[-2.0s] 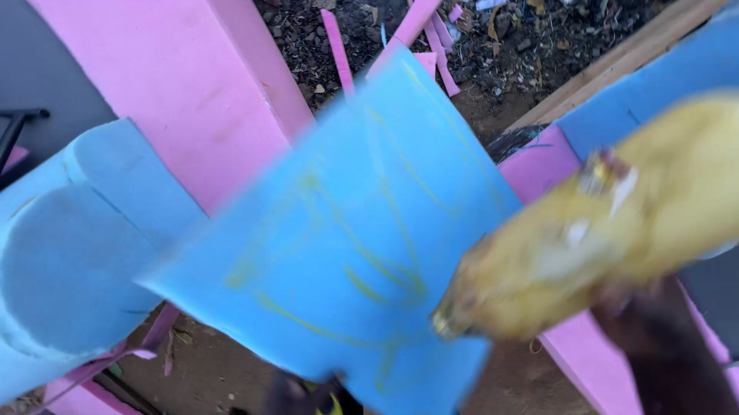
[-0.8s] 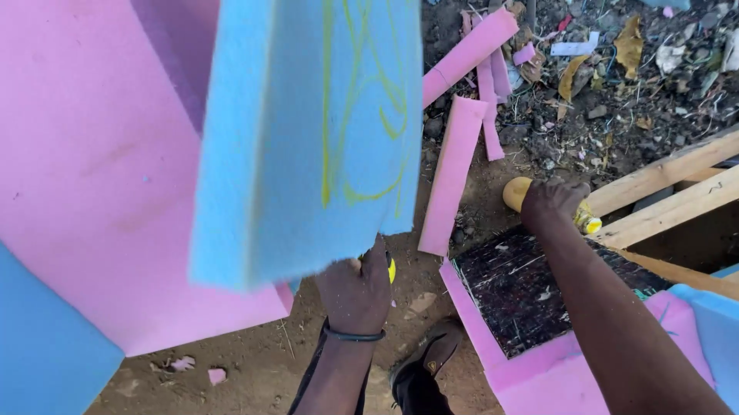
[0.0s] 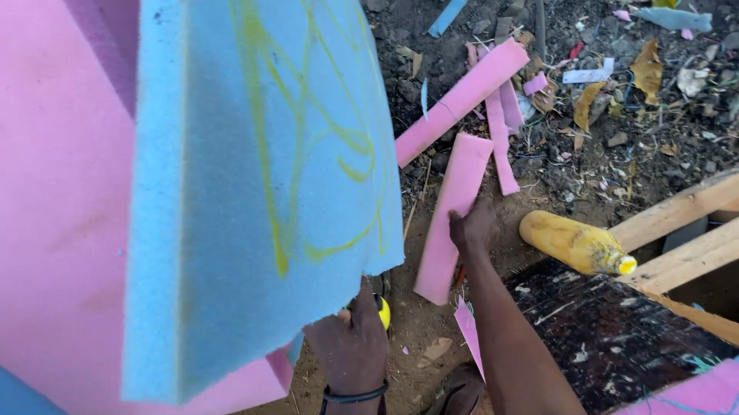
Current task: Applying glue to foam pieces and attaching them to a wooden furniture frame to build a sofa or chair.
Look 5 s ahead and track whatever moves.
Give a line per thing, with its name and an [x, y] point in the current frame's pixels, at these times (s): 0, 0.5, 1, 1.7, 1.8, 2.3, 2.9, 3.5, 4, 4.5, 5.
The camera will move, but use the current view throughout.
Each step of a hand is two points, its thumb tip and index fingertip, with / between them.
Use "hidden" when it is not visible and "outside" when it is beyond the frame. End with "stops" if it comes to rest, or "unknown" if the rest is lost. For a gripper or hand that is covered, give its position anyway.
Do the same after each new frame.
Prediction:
blue foam sheet with glue lines: [266, 184] [255, 185] [278, 202] [247, 232] [249, 231] [251, 247] [276, 223] [275, 241] [275, 211] [262, 219] [252, 216]
yellow glue bottle: [574, 242] [574, 242] [548, 244] [519, 319] [501, 344] [446, 282] [454, 290] [434, 272] [474, 337] [538, 361] [554, 358]
yellow tape measure: [382, 311] [383, 308] [392, 322] [358, 336] [362, 337] [352, 351] [324, 332] [341, 332] [354, 331] [359, 338] [364, 331]
left hand: [366, 282]/[363, 311] [366, 274]/[344, 260] [366, 291]/[368, 276] [332, 304]/[332, 287] [334, 306]/[333, 297] [325, 314]/[320, 304] [328, 308]/[321, 283] [309, 322]/[320, 312] [332, 307]/[327, 300] [335, 307]/[332, 294] [335, 301]/[331, 302]
right hand: [451, 209]/[484, 201] [558, 119]/[593, 92] [525, 229]/[547, 208] [502, 385]/[508, 303] [491, 395]/[498, 314] [434, 304]/[458, 261] [444, 311]/[462, 272] [420, 290]/[441, 254] [464, 371]/[473, 312] [527, 408]/[544, 333] [547, 412]/[575, 324]

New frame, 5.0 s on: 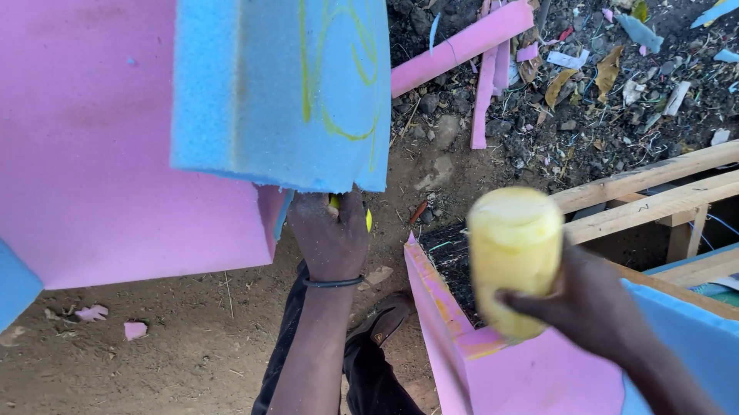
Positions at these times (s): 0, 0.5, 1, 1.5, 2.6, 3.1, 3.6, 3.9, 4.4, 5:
blue foam sheet with glue lines: [283, 81] [286, 69] [293, 56] [307, 61] [319, 105] [291, 123] [308, 95] [297, 84] [316, 83] [304, 74]
yellow glue bottle: [515, 263] [605, 232] [637, 213] [622, 206] [508, 167] [438, 189] [491, 187] [501, 197] [481, 205] [567, 216]
yellow tape measure: [367, 219] [371, 218] [374, 225] [379, 227] [391, 239] [377, 239] [388, 230] [374, 237] [373, 256] [376, 255]
left hand: [347, 187]/[340, 189] [352, 188]/[343, 185] [358, 194]/[352, 206] [369, 192]/[360, 190] [366, 234]/[383, 211] [365, 243]/[369, 216] [369, 214]/[373, 194] [360, 235]/[364, 211] [356, 246]/[356, 230] [349, 239]/[358, 232]
right hand: [505, 297]/[535, 240] [582, 260]/[628, 218] [613, 236]/[676, 194] [603, 223]/[658, 185] [497, 178]/[529, 150] [431, 193]/[457, 167] [480, 194]/[498, 162] [484, 214]/[508, 177] [463, 218]/[494, 171] [547, 234]/[588, 185]

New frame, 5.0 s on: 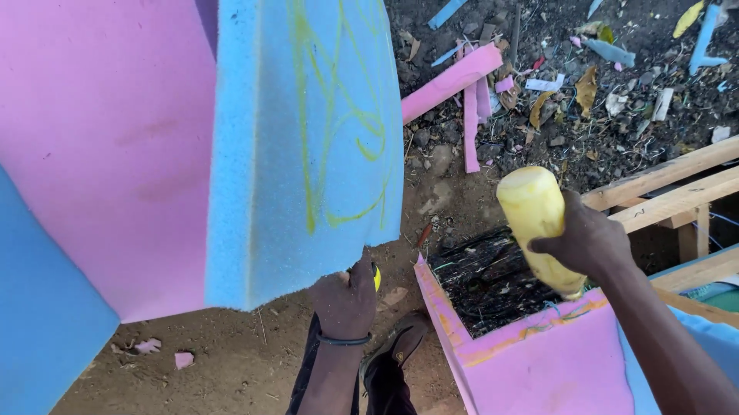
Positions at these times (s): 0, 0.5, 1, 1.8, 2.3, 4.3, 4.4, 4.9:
blue foam sheet with glue lines: [306, 138] [289, 169] [299, 177] [410, 116] [447, 137] hidden [258, 113] [389, 105]
yellow glue bottle: [543, 231] [462, 208] [434, 218] outside outside hidden hidden outside
yellow tape measure: [376, 278] [375, 283] [387, 293] [435, 339] [443, 343] hidden [313, 290] [424, 317]
left hand: [353, 265]/[359, 259] [359, 268]/[360, 250] [351, 274]/[352, 250] [434, 292]/[423, 269] [445, 294]/[436, 281] unknown
right hand: [526, 248]/[559, 201] [452, 219]/[479, 187] [418, 225]/[436, 197] outside outside [421, 218]/[439, 233] [423, 209]/[443, 223] [527, 397]/[554, 364]

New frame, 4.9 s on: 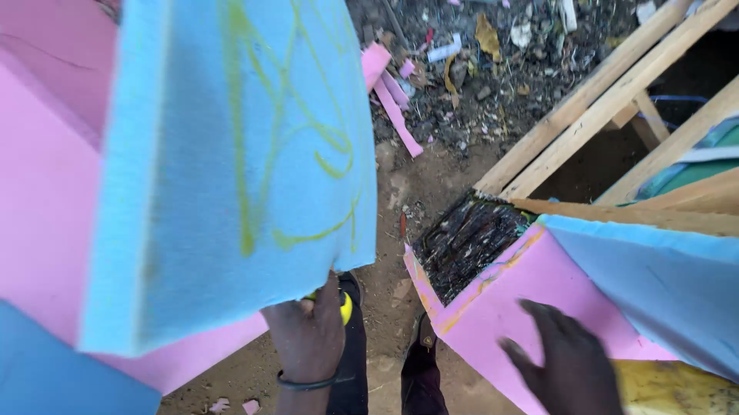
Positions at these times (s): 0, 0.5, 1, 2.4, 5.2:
blue foam sheet with glue lines: [237, 156] [243, 168] [217, 182] [201, 180] [405, 169]
yellow glue bottle: [676, 390] [650, 368] [599, 279] [477, 190] outside
yellow tape measure: [344, 307] [351, 337] [330, 357] [317, 357] [357, 284]
left hand: [340, 263]/[312, 239] [334, 298]/[334, 290] [316, 314]/[320, 322] [302, 316]/[294, 305] [377, 274]/[370, 244]
right hand: [502, 337]/[517, 299] [656, 412]/[621, 336] [596, 348]/[577, 262] [485, 213]/[504, 152] outside

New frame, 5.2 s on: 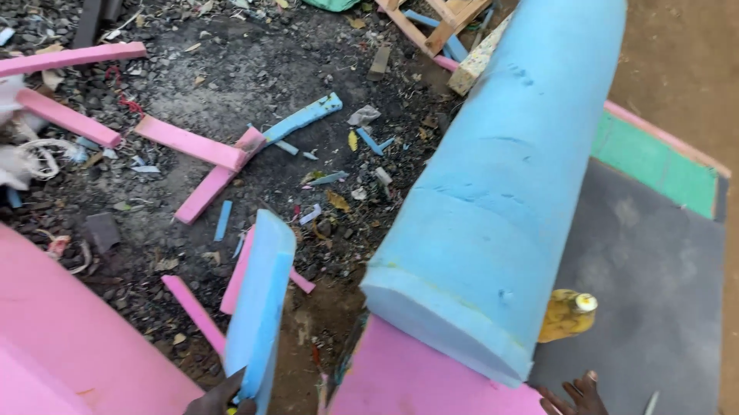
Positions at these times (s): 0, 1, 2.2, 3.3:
blue foam sheet with glue lines: [260, 305] [265, 384] [339, 357] [331, 354]
yellow tape measure: [232, 409] outside outside outside
left hand: [247, 394]/[244, 372] [248, 404]/[247, 407] [313, 406]/[320, 385] outside/[330, 389]
right hand: [591, 365]/[578, 384] outside outside [329, 360]/[337, 336]

